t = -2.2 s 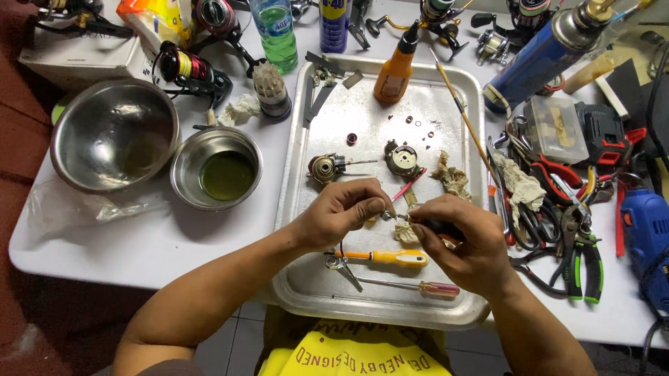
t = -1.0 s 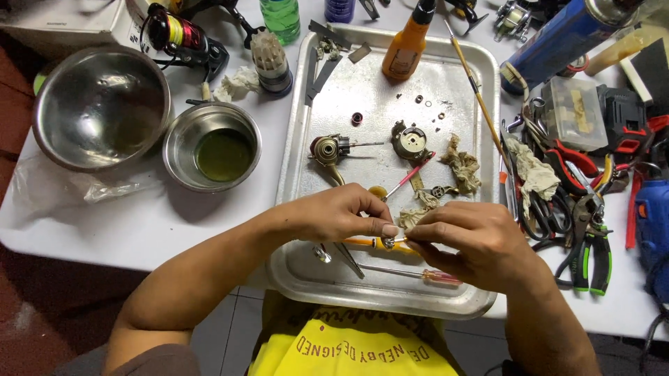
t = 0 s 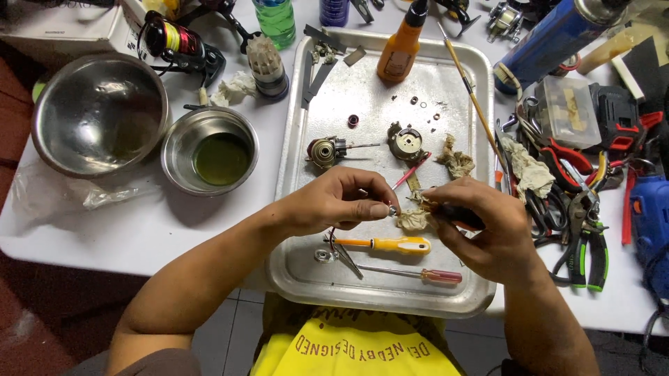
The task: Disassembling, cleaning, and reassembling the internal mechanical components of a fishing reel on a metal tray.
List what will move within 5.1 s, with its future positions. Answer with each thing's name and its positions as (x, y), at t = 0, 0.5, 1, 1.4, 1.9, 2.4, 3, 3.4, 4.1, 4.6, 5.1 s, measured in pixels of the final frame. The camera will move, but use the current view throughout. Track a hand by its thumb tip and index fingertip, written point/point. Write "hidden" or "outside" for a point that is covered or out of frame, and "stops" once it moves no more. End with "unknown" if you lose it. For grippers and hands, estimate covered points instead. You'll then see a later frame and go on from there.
red reel bail wire with silver ends: (339, 221) (359, 215) (366, 198) (368, 200) (368, 203) (364, 218) (349, 215) (354, 217) (348, 220) (342, 234) (342, 241)
small black and orange screwdriver: (447, 212) (448, 219) (443, 217) (446, 217) (448, 219) (455, 223) (444, 214) (447, 215) (444, 216) (439, 229) (437, 238)
left hand: (387, 210)/(393, 208) (391, 211)/(400, 192) (389, 208)/(394, 190) (388, 211)/(391, 195) (390, 214)/(393, 200) (390, 209)/(394, 191) (383, 193)/(394, 183) (387, 198)/(394, 186) (389, 200)/(401, 195) (387, 228)/(394, 228) (389, 244)/(394, 245)
right hand: (432, 216)/(425, 200) (426, 215)/(422, 204) (421, 208)/(409, 200) (424, 208)/(409, 203) (428, 210)/(410, 207) (432, 208)/(429, 196) (424, 218)/(429, 202) (425, 213)/(426, 199) (427, 215)/(417, 205) (418, 228)/(408, 222) (417, 241)/(414, 237)

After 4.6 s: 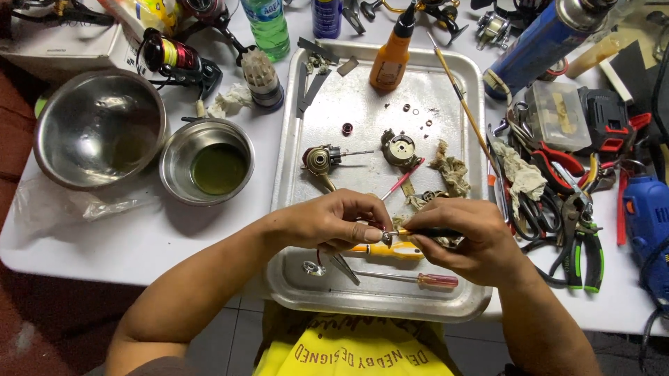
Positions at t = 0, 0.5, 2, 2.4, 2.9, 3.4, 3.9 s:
red reel bail wire with silver ends: (337, 240) (337, 247) (350, 232) (352, 230) (358, 219) stops
left hand: (381, 233)/(388, 233) (383, 249)/(389, 250) (382, 216)/(392, 207) (386, 213)/(394, 204) (383, 211)/(390, 195) (382, 214)/(387, 200) (385, 214)/(392, 202)
right hand: (411, 233)/(401, 227) (410, 246)/(407, 242) (415, 230)/(406, 228) (415, 230)/(406, 226) (408, 224)/(399, 217) (413, 217)/(406, 210) (415, 219)/(407, 212)

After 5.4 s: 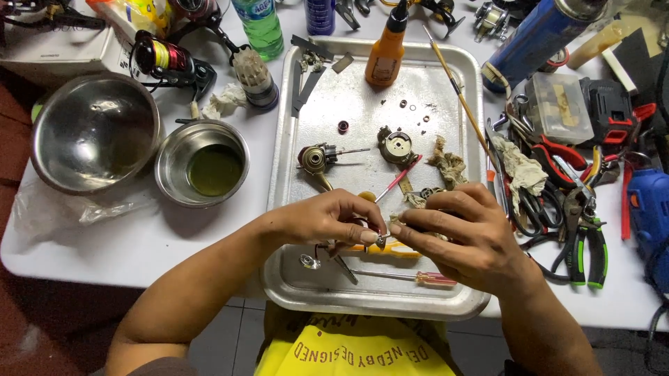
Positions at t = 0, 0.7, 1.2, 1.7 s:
red reel bail wire with silver ends: (337, 239) (334, 236) (337, 223) (334, 214)
small black and orange screwdriver: (435, 232) (440, 211) (453, 182) (455, 195)
left hand: (376, 236)/(388, 237) (377, 227)/(383, 233) (375, 212)/(383, 204) (372, 207)/(375, 198)
right hand: (409, 232)/(395, 234) (418, 217)/(404, 216) (434, 172)/(429, 166) (434, 195)/(454, 192)

